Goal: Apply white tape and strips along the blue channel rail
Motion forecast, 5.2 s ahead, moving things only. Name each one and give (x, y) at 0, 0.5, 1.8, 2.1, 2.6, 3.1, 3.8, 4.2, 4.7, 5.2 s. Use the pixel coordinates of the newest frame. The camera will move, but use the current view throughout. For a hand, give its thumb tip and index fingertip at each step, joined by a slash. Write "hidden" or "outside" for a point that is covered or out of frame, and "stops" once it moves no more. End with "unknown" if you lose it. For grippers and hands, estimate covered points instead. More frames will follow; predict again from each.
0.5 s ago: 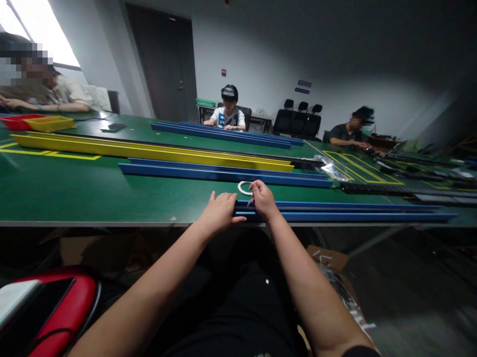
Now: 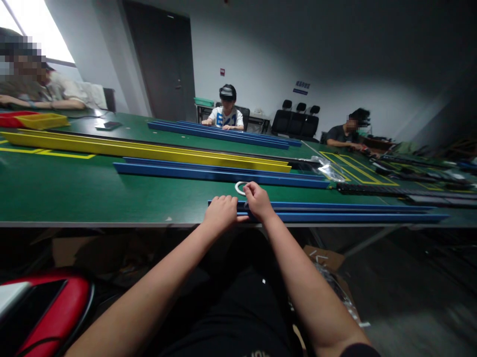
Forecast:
long blue channel rail: (334, 212) (310, 213) (289, 213) (271, 213) (267, 213) (265, 212) (232, 212) (230, 212) (229, 212) (205, 211)
white tape backing strip: (247, 200) (239, 204) (243, 204) (234, 205) (241, 196) (250, 200) (236, 205) (242, 197) (244, 202) (244, 198)
left hand: (249, 218)/(237, 206) (210, 215)/(201, 200) (238, 218)/(225, 204) (212, 217)/(204, 200) (216, 217)/(210, 200) (246, 219)/(233, 206) (208, 216)/(202, 198) (215, 217)/(209, 199) (243, 218)/(231, 203) (214, 217)/(207, 199)
right hand: (245, 187)/(244, 192) (245, 205)/(248, 203) (246, 188)/(249, 189) (235, 205)/(236, 197) (248, 193)/(246, 192) (256, 192)/(256, 194) (240, 205)/(241, 198) (248, 195)/(247, 195) (249, 198)/(246, 198) (249, 195)/(255, 198)

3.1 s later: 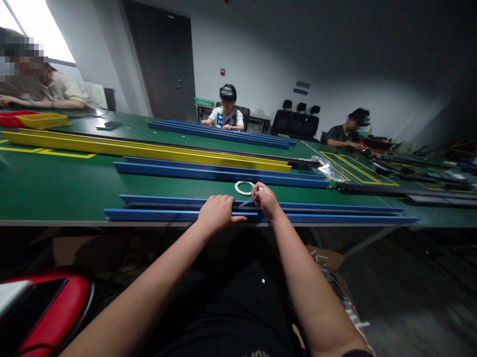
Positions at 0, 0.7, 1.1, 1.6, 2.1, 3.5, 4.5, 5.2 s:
long blue channel rail: (265, 211) (232, 211) (229, 211) (228, 211) (204, 210) (187, 209) (174, 208) (175, 209)
white tape backing strip: (250, 199) (235, 204) (241, 196) (244, 201) (243, 197) (246, 195) (248, 197) (250, 198)
left hand: (246, 218)/(233, 205) (208, 215)/(202, 198) (214, 216)/(209, 198) (243, 217)/(231, 203) (214, 216)/(207, 198) (231, 217)/(222, 201) (226, 216)/(218, 200) (249, 218)/(237, 204)
right hand: (255, 191)/(256, 193) (239, 204)/(241, 197) (248, 195)/(247, 194) (249, 197)/(246, 198) (249, 195)/(255, 197) (252, 194)/(248, 190) (255, 196)/(247, 194) (246, 198)/(247, 199)

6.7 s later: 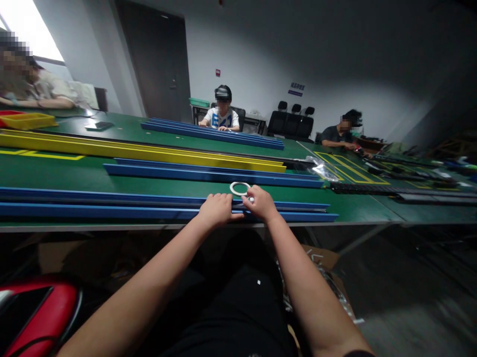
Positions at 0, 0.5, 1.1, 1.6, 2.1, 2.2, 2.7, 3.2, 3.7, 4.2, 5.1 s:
long blue channel rail: (162, 207) (158, 208) (147, 206) (150, 206) (151, 206) (151, 205) (146, 207) (142, 207) stops
white tape backing strip: (248, 199) (243, 202) (240, 197) (245, 196) (248, 200) (248, 199) (256, 192) (241, 197) (240, 200) (246, 195) (251, 197)
left hand: (244, 216)/(230, 204) (238, 217)/(224, 204) (213, 214)/(203, 198) (220, 213)/(207, 201) (240, 214)/(229, 202) (239, 216)/(229, 202) (223, 218)/(217, 200) (218, 217)/(213, 201) (218, 217)/(212, 201) (224, 217)/(215, 203) (232, 218)/(220, 205)
right hand: (243, 198)/(248, 200) (238, 199)/(245, 200) (247, 194)/(248, 195) (251, 195)/(249, 190) (247, 197)/(248, 198) (246, 196)/(249, 198) (256, 181)/(262, 184) (240, 199)/(242, 198) (239, 203)/(238, 199) (248, 190)/(247, 194) (252, 193)/(249, 194)

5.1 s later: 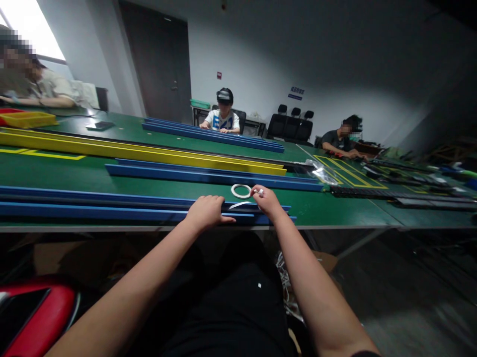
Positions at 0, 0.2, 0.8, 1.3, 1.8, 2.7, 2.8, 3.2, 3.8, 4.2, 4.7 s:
long blue channel rail: (145, 208) (136, 207) (129, 207) (134, 208) (140, 207) (142, 208) (142, 209) (135, 210) (134, 211) (138, 210) (138, 209)
white tape backing strip: (253, 199) (248, 205) (249, 197) (259, 198) (263, 196) (255, 199) (255, 199) (253, 199) (253, 199) (250, 198) (246, 200)
left hand: (234, 220)/(222, 207) (225, 220)/(213, 204) (225, 219)/(213, 205) (225, 219)/(214, 205) (245, 222)/(234, 207) (243, 222)/(232, 208) (240, 222)/(228, 207) (223, 221)/(215, 203) (225, 220)/(217, 205) (244, 219)/(231, 206) (242, 219)/(230, 206)
right hand: (254, 195)/(251, 197) (250, 207)/(247, 205) (247, 198)/(249, 202) (253, 195)/(259, 198) (257, 192)/(262, 195) (253, 199)/(252, 200) (252, 198)/(251, 199) (251, 200)/(244, 199) (250, 199)/(248, 196) (250, 200)/(246, 197) (245, 201)/(241, 198)

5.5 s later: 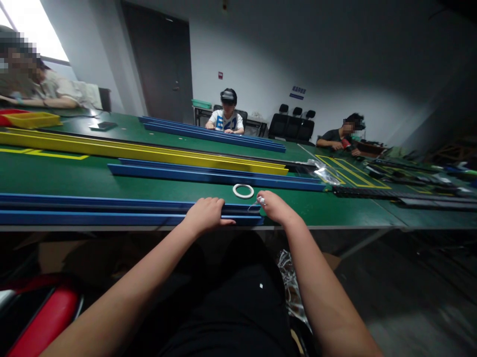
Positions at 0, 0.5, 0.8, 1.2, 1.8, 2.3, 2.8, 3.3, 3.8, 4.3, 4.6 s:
white tape backing strip: (259, 201) (263, 203) (264, 204) (262, 202) (262, 201) (278, 193) (263, 211) (264, 211) (330, 215) hidden hidden
left hand: (234, 221)/(221, 209) (234, 221)/(222, 208) (234, 221)/(222, 208) (242, 222)/(232, 204) (246, 222)/(233, 209) stops
right hand: (261, 202)/(258, 204) (256, 201)/(261, 204) (256, 200)/(260, 203) (255, 199)/(258, 201) (257, 197)/(255, 196) (271, 188)/(271, 189) (266, 195)/(260, 203) (262, 206)/(264, 204) (321, 202)/(306, 199) (279, 200)/(277, 207) (253, 196)/(252, 204)

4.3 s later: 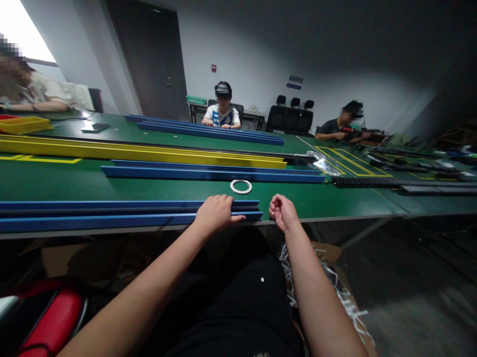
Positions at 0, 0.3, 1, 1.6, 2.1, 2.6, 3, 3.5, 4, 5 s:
long blue channel rail: (130, 215) (130, 215) (117, 215) (148, 214) (144, 213) (161, 214) (168, 214) (163, 214) (163, 215) (171, 208)
left hand: (245, 217)/(231, 206) (244, 218)/(231, 205) (221, 218)/(207, 208) (267, 217)/(256, 205) (214, 218)/(203, 202) (251, 216)/(234, 205) (253, 213)/(247, 201) (204, 214)/(205, 212) (194, 217)/(208, 226) (143, 214)/(170, 192)
right hand: (277, 195)/(275, 202) (249, 192)/(249, 199) (230, 202)/(237, 205) (277, 201)/(277, 204) (225, 208)/(234, 202) (261, 201)/(266, 203) (272, 198)/(279, 204) (213, 224)/(221, 200) (222, 225)/(227, 203) (217, 233)/(219, 198)

